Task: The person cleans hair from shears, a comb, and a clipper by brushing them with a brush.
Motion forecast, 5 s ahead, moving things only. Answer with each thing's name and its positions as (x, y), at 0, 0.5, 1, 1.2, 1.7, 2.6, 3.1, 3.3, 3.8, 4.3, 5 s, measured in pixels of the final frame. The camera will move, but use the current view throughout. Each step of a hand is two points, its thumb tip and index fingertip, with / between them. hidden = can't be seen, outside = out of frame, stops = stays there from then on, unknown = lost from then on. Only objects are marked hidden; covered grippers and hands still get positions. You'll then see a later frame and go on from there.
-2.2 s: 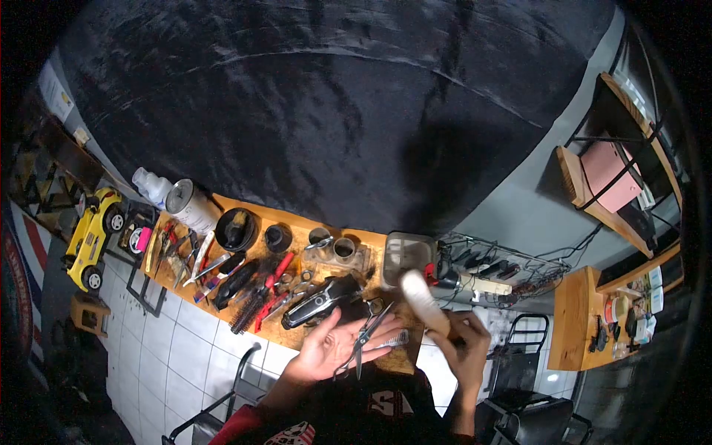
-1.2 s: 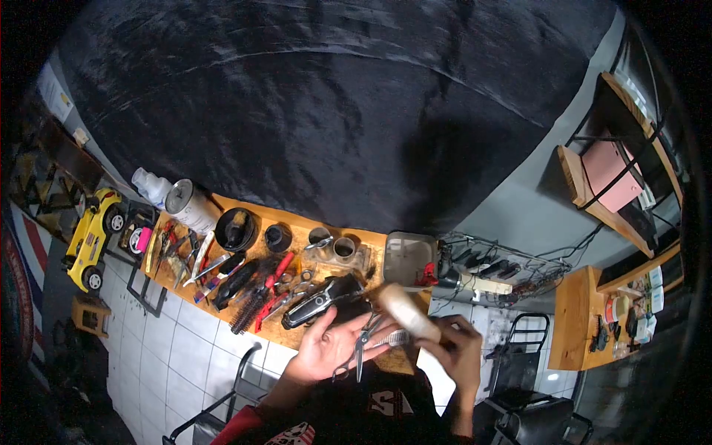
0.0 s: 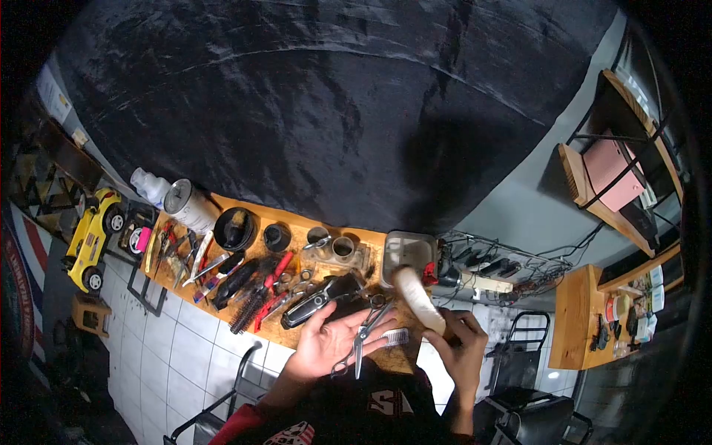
metal hair shears: (359, 338) (358, 332) (341, 314) (345, 325) (348, 321) (351, 315) (360, 319) (361, 326) (361, 317) (351, 323) (356, 328)
wooden bristle brush: (428, 313) (415, 315) (385, 383) (399, 337) (400, 351) (389, 382) (384, 389) (411, 333) (402, 356) (391, 372) (433, 313)
left hand: (333, 299)/(384, 309) (330, 295)/(377, 303) (308, 284)/(358, 281) (315, 286)/(367, 288) (317, 287)/(369, 289) (319, 285)/(370, 283) (333, 287)/(381, 288) (334, 290)/(385, 290) (330, 291)/(381, 290) (321, 291)/(373, 290) (326, 299)/(379, 297)
right hand: (423, 337)/(440, 315) (413, 338)/(428, 313) (396, 392)/(394, 363) (400, 363)/(411, 334) (401, 369)/(409, 339) (403, 392)/(402, 364) (397, 399)/(391, 372) (412, 360)/(423, 331) (406, 375)/(412, 345) (407, 386)/(407, 356) (425, 338)/(439, 315)

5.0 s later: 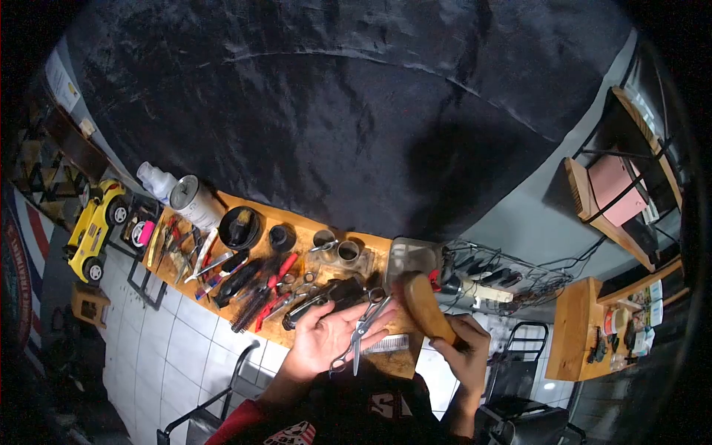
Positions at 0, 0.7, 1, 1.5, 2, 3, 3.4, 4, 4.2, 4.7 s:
metal hair shears: (359, 332) (360, 335) (357, 339) (363, 333) (353, 323) (338, 321) (352, 326) (346, 331) (331, 323) (346, 323)
wooden bristle brush: (435, 320) (412, 334) (409, 348) (392, 375) (382, 393) (404, 355) (424, 318) (424, 339) (420, 332) (414, 340)
left hand: (331, 302)/(383, 302) (334, 307)/(380, 306) (324, 305)/(384, 307) (338, 305)/(381, 305) (324, 295)/(372, 293) (322, 285)/(376, 286) (328, 296)/(388, 299) (326, 304)/(379, 316) (308, 296)/(360, 300) (323, 301)/(375, 303)
right hand: (427, 344)/(442, 322) (413, 359)/(424, 334) (413, 369)/(420, 342) (401, 389)/(406, 362) (395, 403)/(391, 375) (408, 379)/(419, 348) (417, 340)/(436, 320) (421, 356)/(435, 333) (420, 353)/(428, 334) (397, 353)/(411, 336)

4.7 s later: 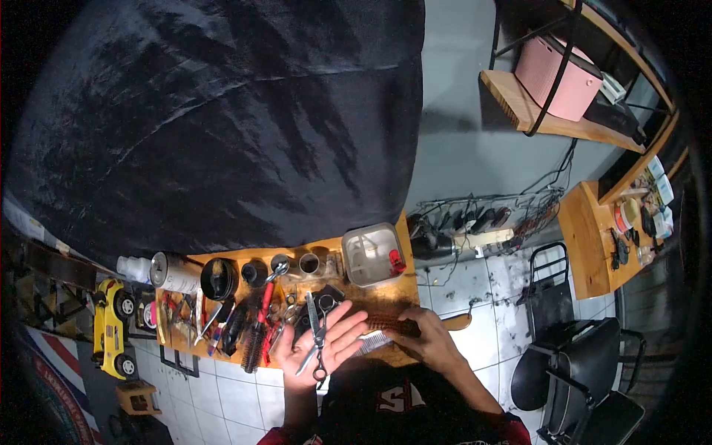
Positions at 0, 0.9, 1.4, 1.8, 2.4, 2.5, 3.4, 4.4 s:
metal hair shears: (319, 336) (367, 336) (377, 317) (361, 329) (355, 332) stops
wooden bristle brush: (405, 325) (381, 326) stops
left hand: (284, 325)/(345, 306) (334, 311)/(396, 317) (310, 316)/(369, 312) (281, 321)/(309, 296) (326, 333)/(332, 325) (325, 330)/(330, 323) (279, 314)/(300, 303) (313, 331)/(314, 321)
right hand: (394, 343)/(402, 322) (365, 376)/(375, 321) (377, 350)/(383, 311) (371, 349)/(367, 324) (367, 358)/(365, 321) (368, 359)/(365, 322) (365, 364)/(359, 337) (368, 361)/(363, 327)

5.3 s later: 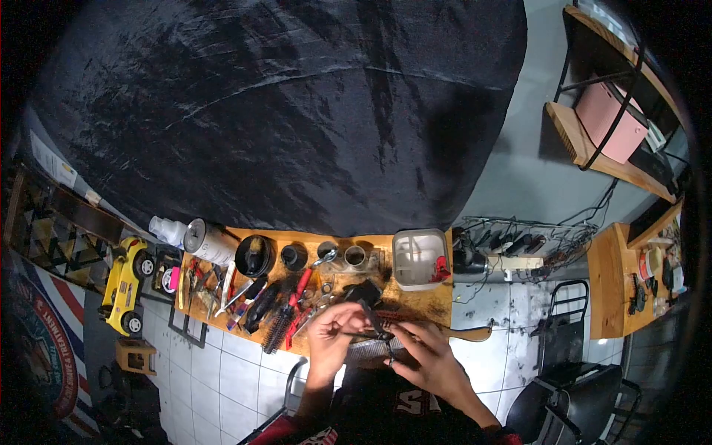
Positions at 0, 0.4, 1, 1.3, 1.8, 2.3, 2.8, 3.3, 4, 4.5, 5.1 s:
metal hair shears: (382, 335) (379, 337) (383, 332) (395, 328) (388, 329) (387, 329) (393, 332) (380, 338) (377, 341) (392, 330) (391, 329)
left hand: (359, 321)/(358, 307) (362, 320)/(362, 310) (326, 305)/(345, 300) (357, 326)/(360, 304) (359, 328)/(364, 316) (349, 318)/(351, 311) (339, 308)/(343, 295) (362, 321)/(363, 311) (348, 315)/(354, 306) (322, 310)/(336, 295) (355, 319)/(358, 308)

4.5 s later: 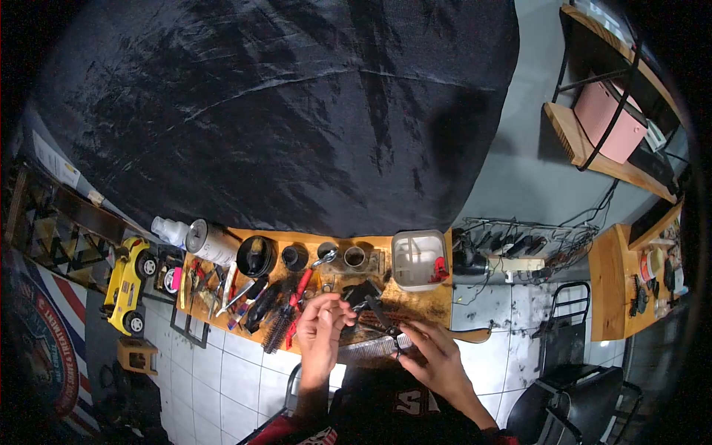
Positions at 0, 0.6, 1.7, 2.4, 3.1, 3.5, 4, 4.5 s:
metal hair shears: (390, 330) (389, 330) (390, 321) (413, 265) stops
wooden bristle brush: (421, 327) (421, 327) (421, 327) (421, 327) (421, 327) (421, 327) (395, 348) (397, 366)
white comb: (370, 348) (370, 348) (370, 348) (370, 348) (370, 348) (370, 348) (357, 356) (337, 368)
left hand: (321, 310)/(335, 295) (353, 319)/(357, 308) (392, 316)/(397, 297) (405, 276)/(399, 260) (407, 280)/(402, 264) (373, 299)/(364, 287) (353, 350)/(345, 348) (351, 365)/(342, 348)
right hand: (402, 357)/(405, 329) (402, 359)/(405, 327) (415, 359)/(404, 329) (450, 324)/(446, 309) (448, 323)/(449, 305) (424, 349)/(433, 318) (429, 351)/(439, 327) (433, 352)/(426, 330)

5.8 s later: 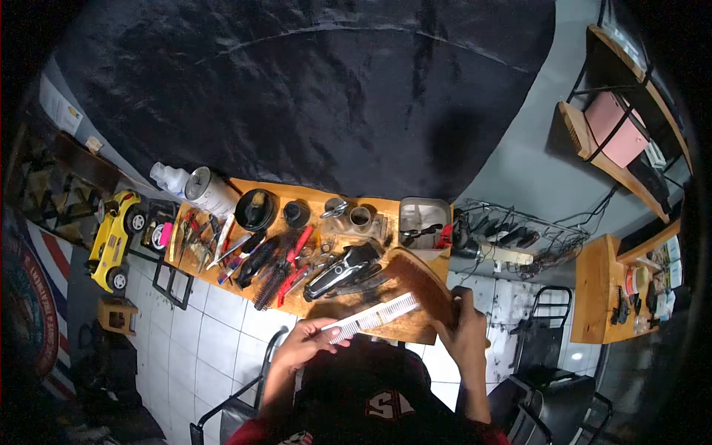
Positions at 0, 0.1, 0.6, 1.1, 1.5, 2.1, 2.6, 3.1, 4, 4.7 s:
wooden bristle brush: (434, 298) (431, 301) (369, 309) (280, 282) (277, 275) (256, 266) (274, 273) (286, 253) (242, 251) (303, 285)
white comb: (369, 318) (367, 317) (346, 309) (326, 293) (301, 282) (300, 280) (277, 281) (272, 269) (279, 271) (296, 281)
left hand: (338, 329)/(347, 326) (337, 329)/(346, 326) (309, 315)/(321, 315) (288, 296)/(301, 296) (269, 284)/(282, 285) (265, 282)/(278, 285) (243, 286)/(257, 286) (240, 276)/(253, 274) (249, 274)/(262, 275) (262, 266)/(271, 247)
right hand: (431, 321)/(450, 295) (424, 326)/(446, 296) (386, 357)/(390, 337) (323, 341)/(329, 323) (327, 337)/(338, 320) (317, 331)/(329, 309) (346, 321)/(364, 300) (348, 302)/(368, 290) (297, 310)/(318, 293) (348, 308)/(360, 312)

